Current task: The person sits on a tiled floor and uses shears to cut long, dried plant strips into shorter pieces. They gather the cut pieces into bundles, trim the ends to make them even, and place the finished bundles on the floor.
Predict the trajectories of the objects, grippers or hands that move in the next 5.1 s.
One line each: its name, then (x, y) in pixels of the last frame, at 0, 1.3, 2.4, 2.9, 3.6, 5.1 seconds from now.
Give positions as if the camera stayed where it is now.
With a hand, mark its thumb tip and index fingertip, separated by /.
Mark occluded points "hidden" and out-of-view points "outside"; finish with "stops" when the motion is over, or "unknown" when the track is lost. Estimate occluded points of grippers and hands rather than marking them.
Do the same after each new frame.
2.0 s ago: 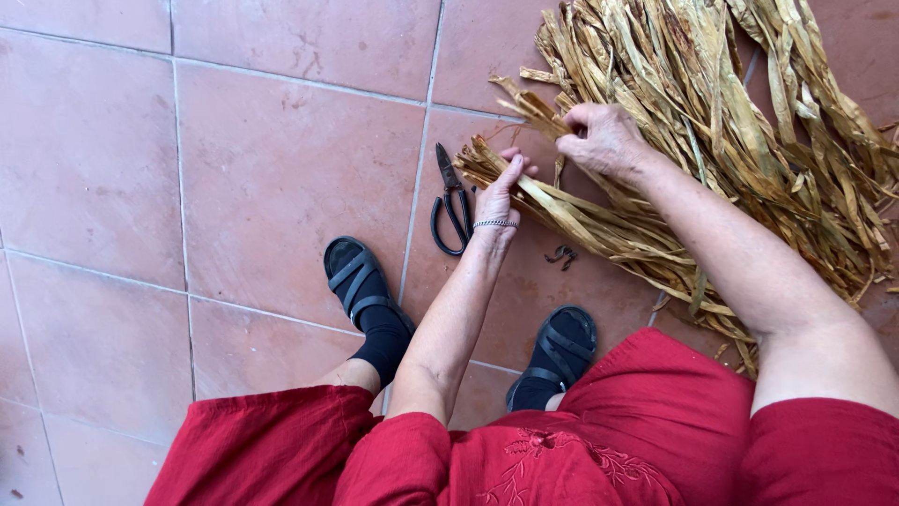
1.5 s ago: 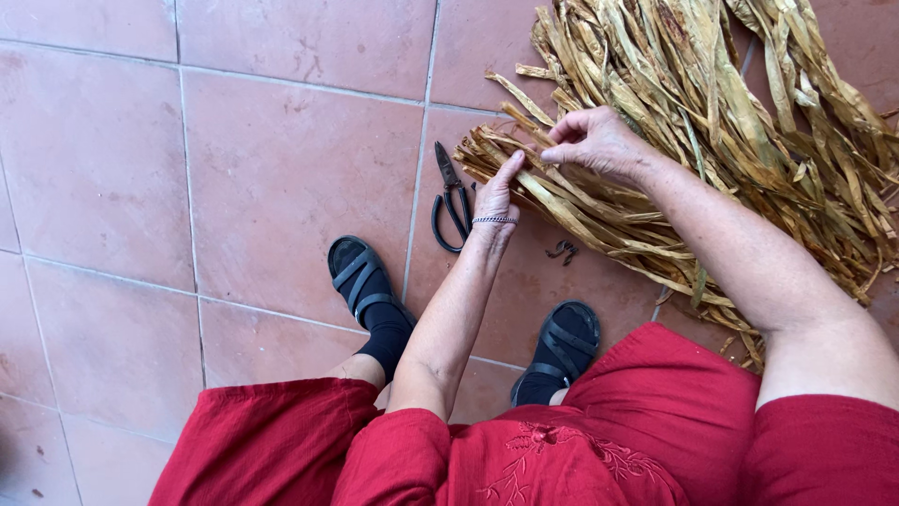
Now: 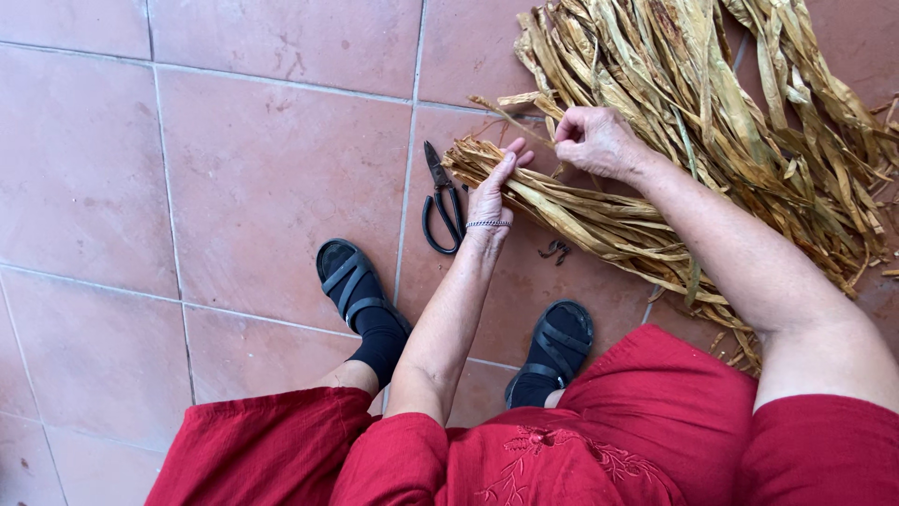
bundle of dried plant strips: (590, 222) (583, 227) (590, 245) (599, 226) (522, 137) outside
left hand: (510, 157)/(510, 148) (514, 168)/(512, 166) (526, 191)/(519, 176) (536, 160)/(536, 145) (561, 69)/(551, 80) unknown
right hand: (561, 149)/(564, 145) (532, 76)/(543, 68) (549, 146)/(552, 141) (556, 159)/(556, 150) (652, 189)/(647, 168) (414, 221)/(402, 191)

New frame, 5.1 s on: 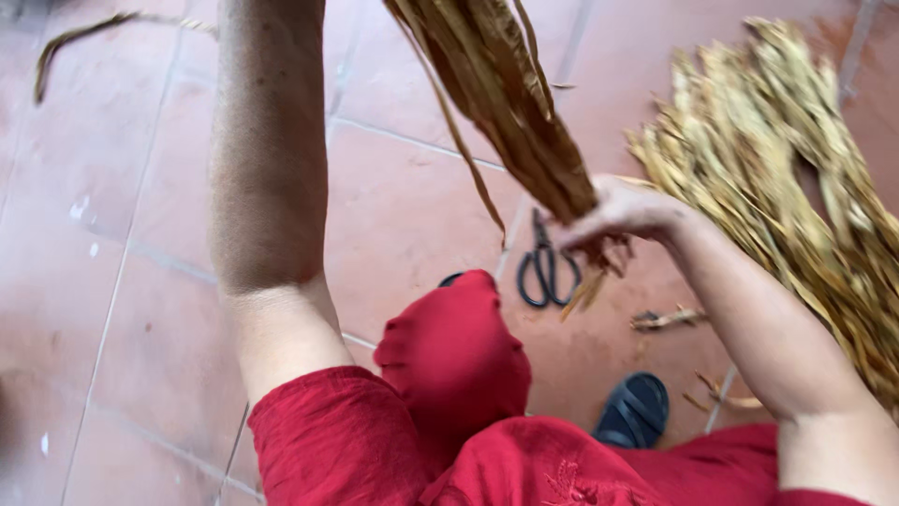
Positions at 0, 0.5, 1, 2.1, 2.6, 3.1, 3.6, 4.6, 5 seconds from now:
bundle of dried plant strips: (471, 56) (203, 57) (264, 119) (280, 173) (297, 174) (309, 185) stops
right hand: (565, 243)/(550, 222) (564, 180)/(566, 167) (535, 192)/(538, 181) (415, 127)/(396, 70) (410, 139)/(398, 65) (412, 137)/(398, 60) (414, 137)/(398, 60) (420, 136)/(403, 59) (411, 137)/(397, 61)

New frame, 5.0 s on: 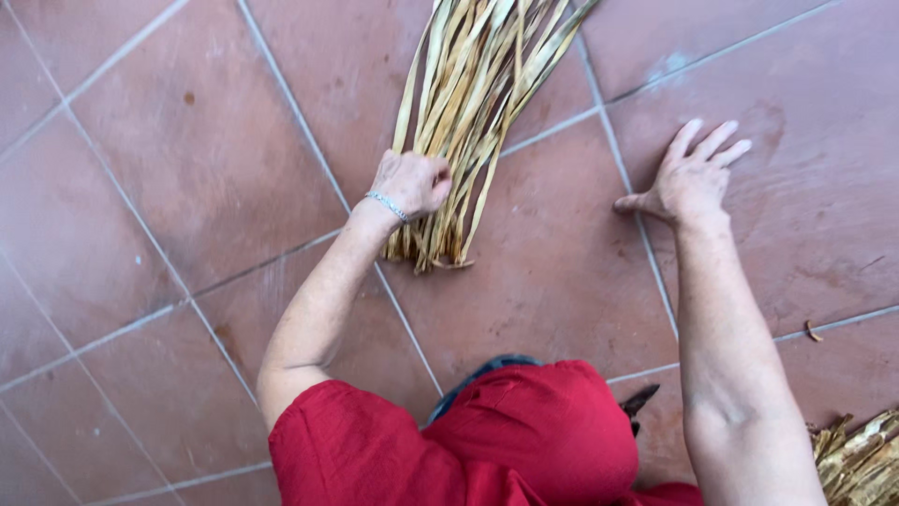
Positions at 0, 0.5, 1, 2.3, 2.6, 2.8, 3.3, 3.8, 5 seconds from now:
single long dried plant strip: hidden hidden hidden (698, 312) (555, 118) (552, 113) (559, 182) (544, 154) (544, 154)

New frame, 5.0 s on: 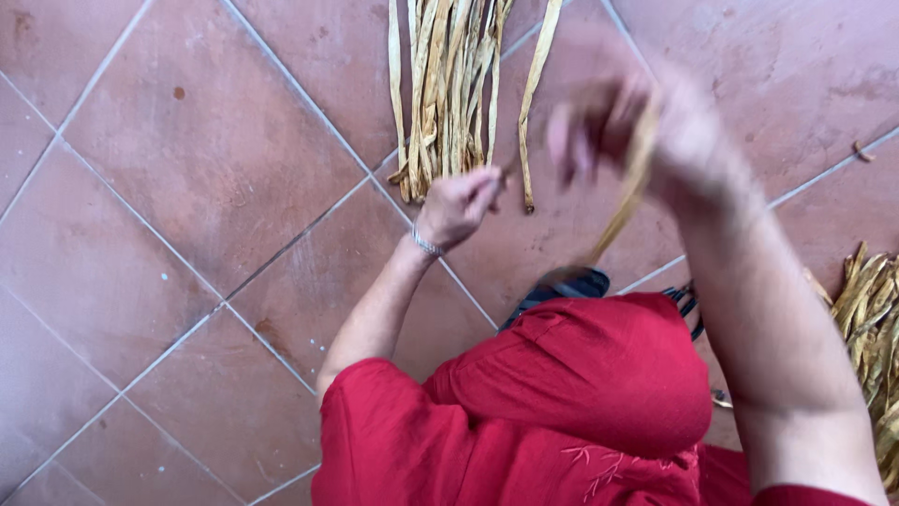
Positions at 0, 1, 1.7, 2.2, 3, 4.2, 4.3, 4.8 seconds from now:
bundle of dried plant strips: hidden hidden hidden hidden (818, 309) (830, 367) (831, 365) (847, 378)
single long dried plant strip: (632, 176) (529, 39) hidden hidden hidden hidden hidden hidden
left hand: (491, 179)/(496, 180) (519, 146)/(508, 124) (566, 118)/(567, 103) (838, 295)/(839, 281) (811, 283)/(794, 264) (840, 309)/(849, 291) (841, 312)/(846, 298) (867, 305)/(861, 302)
right hand: (624, 123)/(583, 105) (514, 233)/(512, 201) (862, 368)/(875, 351) (816, 347)/(886, 333) (797, 343)/(827, 330) outside (895, 345)/(898, 336) outside

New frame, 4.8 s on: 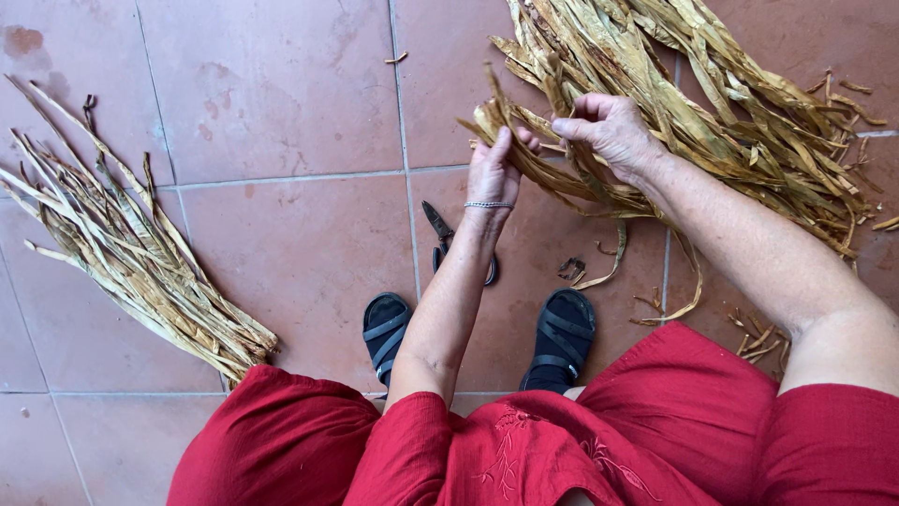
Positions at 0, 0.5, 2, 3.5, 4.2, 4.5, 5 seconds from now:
bundle of dried plant strips: (569, 176) (568, 188) (557, 230) (550, 186) (411, 174) (300, 191) (468, 156)
left hand: (504, 128)/(510, 125) (524, 139)/(527, 127) (488, 197)/(495, 193) (504, 144)/(499, 129) (320, 108)/(314, 88) (237, 167)/(192, 144) (484, 125)/(483, 111)
right hand: (556, 123)/(557, 118) (547, 123)/(546, 115) (533, 136)/(537, 132) (518, 154)/(526, 139) (656, 240)/(638, 215) (594, 158)/(594, 144) (525, 114)/(525, 105)

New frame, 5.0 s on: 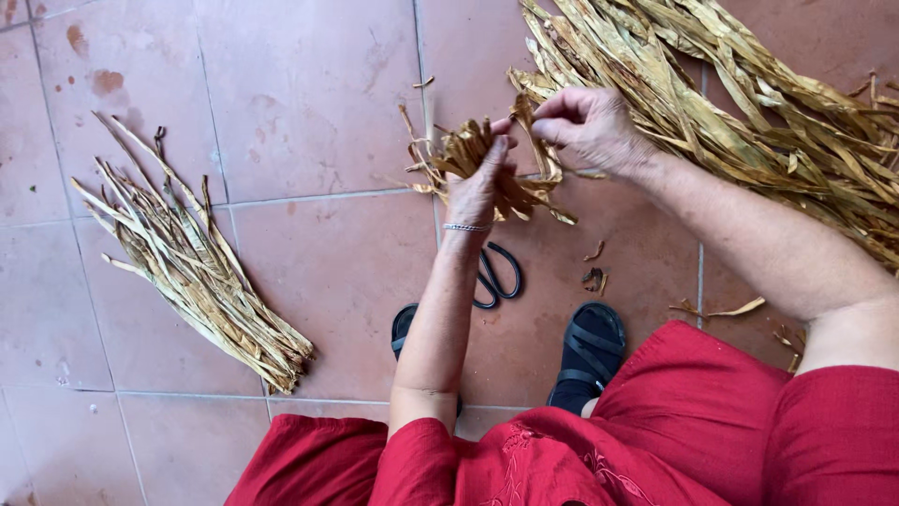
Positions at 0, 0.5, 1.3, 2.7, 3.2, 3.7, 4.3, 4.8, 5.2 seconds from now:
bundle of dried plant strips: (485, 171) (412, 191) (465, 176) (490, 182) (494, 179) (489, 202) (496, 191) (517, 224) (519, 229)
left hand: (498, 142)/(499, 128) (364, 175)/(355, 166) (491, 127)/(490, 120) (487, 141)/(492, 136) (504, 154)/(508, 139) (503, 180)/(509, 178) (496, 159)/(502, 145) (516, 216)/(510, 208) (528, 217)/(522, 212)
right hand: (540, 129)/(541, 121) (561, 113)/(565, 101) (556, 111)/(546, 111) (524, 168)/(525, 131) (505, 138)/(509, 130) (542, 128)/(555, 109) (531, 172)/(533, 170) (584, 115)/(593, 107) (578, 100)/(583, 94)

